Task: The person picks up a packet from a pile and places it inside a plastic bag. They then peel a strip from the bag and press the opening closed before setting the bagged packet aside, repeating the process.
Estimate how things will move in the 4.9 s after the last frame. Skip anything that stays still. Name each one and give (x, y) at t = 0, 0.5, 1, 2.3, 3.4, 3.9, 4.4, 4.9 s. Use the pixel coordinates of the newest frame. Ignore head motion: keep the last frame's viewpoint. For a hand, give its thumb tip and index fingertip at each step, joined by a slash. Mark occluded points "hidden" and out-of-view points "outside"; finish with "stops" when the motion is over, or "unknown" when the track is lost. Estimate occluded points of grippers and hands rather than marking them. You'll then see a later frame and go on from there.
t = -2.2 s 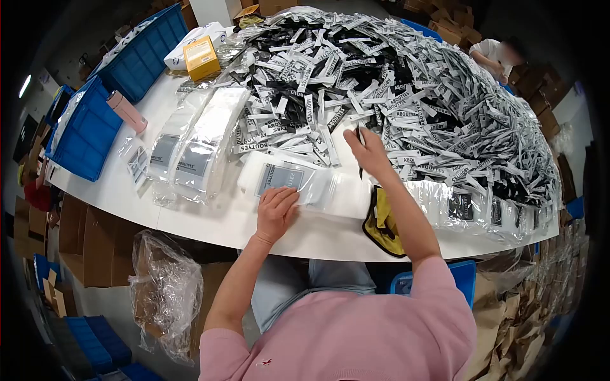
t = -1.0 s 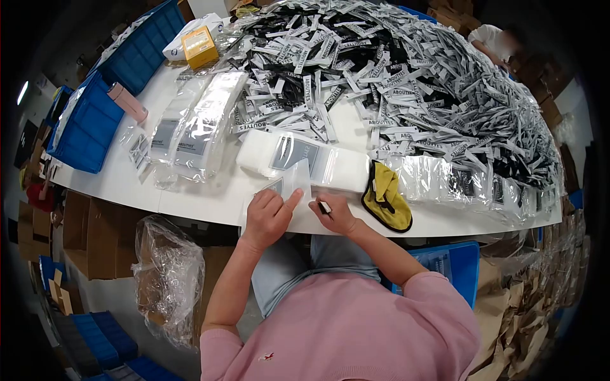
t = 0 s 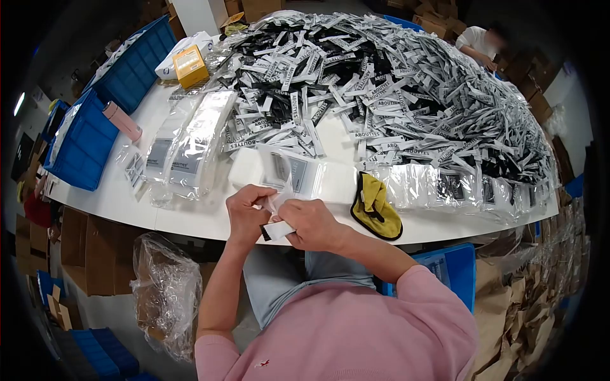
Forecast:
clear plastic bag with grey label: (277, 176) (254, 159) (269, 164) (273, 250) (445, 282) hidden hidden hidden
pair of black and white packets: (277, 231) (279, 205) (283, 184) (278, 257) (447, 287) hidden hidden hidden
left hand: (272, 208)/(271, 191) (257, 195)/(263, 163) (276, 208)/(287, 179) (282, 218)/(277, 227) (283, 208)/(287, 177) (284, 208)/(285, 179) unknown
right hand: (286, 230)/(282, 219) (277, 209)/(281, 184) (283, 196)/(278, 187) (289, 226)/(295, 227) (453, 244)/(460, 233) (386, 90)/(400, 84) (320, 92)/(323, 86) (378, 77)/(370, 63)

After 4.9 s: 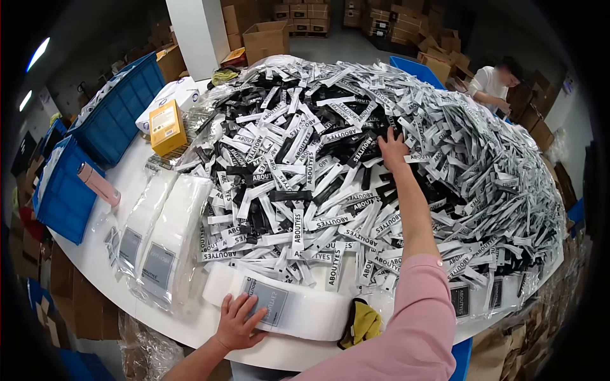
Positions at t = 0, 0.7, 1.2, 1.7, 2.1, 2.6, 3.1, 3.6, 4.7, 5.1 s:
clear plastic bag with grey label: (274, 306) (274, 306) (274, 306) (274, 306) (274, 306) (274, 306) (274, 306) (274, 306) (271, 301) (263, 340)
pair of black and white packets: hidden hidden hidden hidden hidden hidden hidden (301, 235) (296, 358) (306, 346)
right hand: (388, 154)/(379, 136) (364, 189)/(365, 187) (423, 236)/(434, 216) (413, 224)/(443, 216) (294, 230)/(296, 199) (319, 258)/(318, 231) (310, 267)/(300, 259) (296, 239)/(307, 234) (283, 359)/(293, 357) (287, 352)/(294, 349)

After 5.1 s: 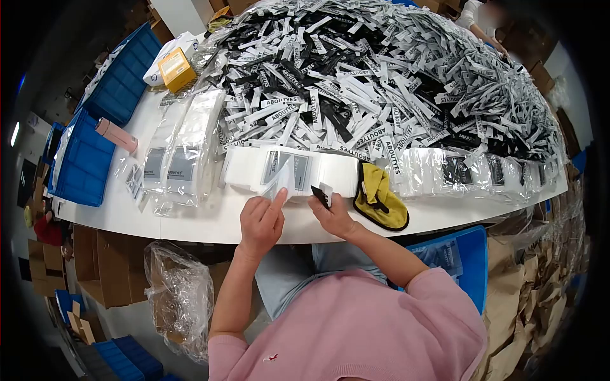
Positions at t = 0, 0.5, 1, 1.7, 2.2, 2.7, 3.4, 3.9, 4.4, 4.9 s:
clear plastic bag with grey label: (281, 179) (279, 174) (264, 176) (273, 175) (258, 192) (264, 223) (290, 214) (278, 167) (288, 171) (274, 190)
pair of black and white packets: (322, 196) (332, 171) (318, 206) (308, 230) (323, 217) (322, 201) (284, 253) (311, 202) (296, 197) (271, 187)
left hand: (275, 207)/(285, 188) (292, 187)/(294, 164) (321, 209)/(325, 214) (282, 196)/(280, 179) (262, 208)/(274, 191) (261, 236)/(282, 220) (285, 239)/(285, 227) (268, 203)/(288, 176) (288, 206)/(287, 172) (308, 230)/(317, 189)
right hand: (305, 202)/(312, 205) (315, 172)/(312, 182) (320, 158)/(314, 179) (294, 226)/(301, 231) (306, 215)/(314, 220) (310, 212)/(311, 218) (293, 252)/(292, 241) (304, 209)/(313, 197) (295, 218)/(290, 211) (308, 205)/(303, 199)

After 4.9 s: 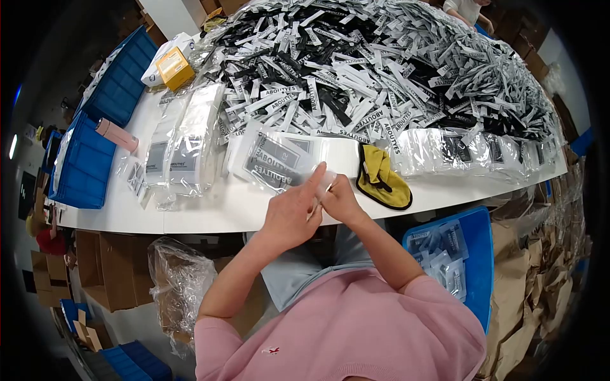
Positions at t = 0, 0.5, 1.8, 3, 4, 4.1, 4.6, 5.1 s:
clear plastic bag with grey label: (279, 164) (271, 220) hidden hidden hidden hidden hidden hidden
pair of black and white packets: (275, 166) (271, 222) hidden hidden hidden hidden hidden hidden
clear plastic bag with grey label: (305, 150) (305, 150) (305, 150) (284, 158) (280, 163) (279, 167) (263, 180) (286, 164)
pair of black and white packets: hidden hidden hidden (328, 160) (320, 196) (334, 181) (325, 158) (294, 188)
left hand: (313, 207)/(321, 164) (286, 184)/(279, 187) (315, 181)/(315, 160) (291, 173)/(292, 165) (271, 170)/(271, 158) (275, 180)/(276, 165) (286, 209)/(293, 193) (293, 194)/(296, 186)
right hand: (312, 184)/(307, 178) (309, 192)/(302, 193) (401, 151)/(404, 142) (320, 161)/(313, 159) (304, 196)/(312, 201) (315, 182)/(324, 191) (311, 170)/(315, 175) (293, 192)/(293, 183)

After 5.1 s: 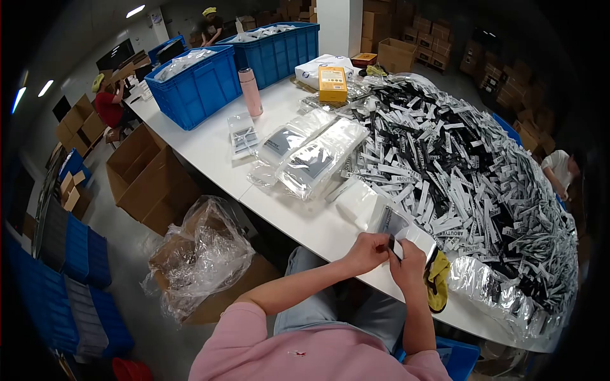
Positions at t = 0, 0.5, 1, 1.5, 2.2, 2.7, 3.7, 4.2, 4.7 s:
clear plastic bag with grey label: (398, 229) (407, 224) (400, 197) (380, 204) (377, 218) (372, 245) (357, 277) (415, 302) hidden
pair of black and white packets: (395, 249) (386, 254) (397, 227) (380, 212) (370, 219) (365, 244) (356, 278) (411, 309) hidden
left hand: (384, 252)/(390, 248) (384, 239)/(391, 232) (385, 235)/(407, 218) (377, 241)/(394, 217) (376, 231)/(377, 219) (356, 214)/(356, 190) (366, 255)/(362, 255) (369, 252)/(363, 248) (398, 258)/(410, 243)
right hand: (391, 251)/(397, 245) (383, 255)/(390, 249) (386, 238)/(394, 224) (378, 244)/(377, 243) (393, 241)/(389, 237) (380, 270)/(375, 268) (375, 274)/(379, 275) (438, 299)/(439, 303) (451, 258)/(450, 249)

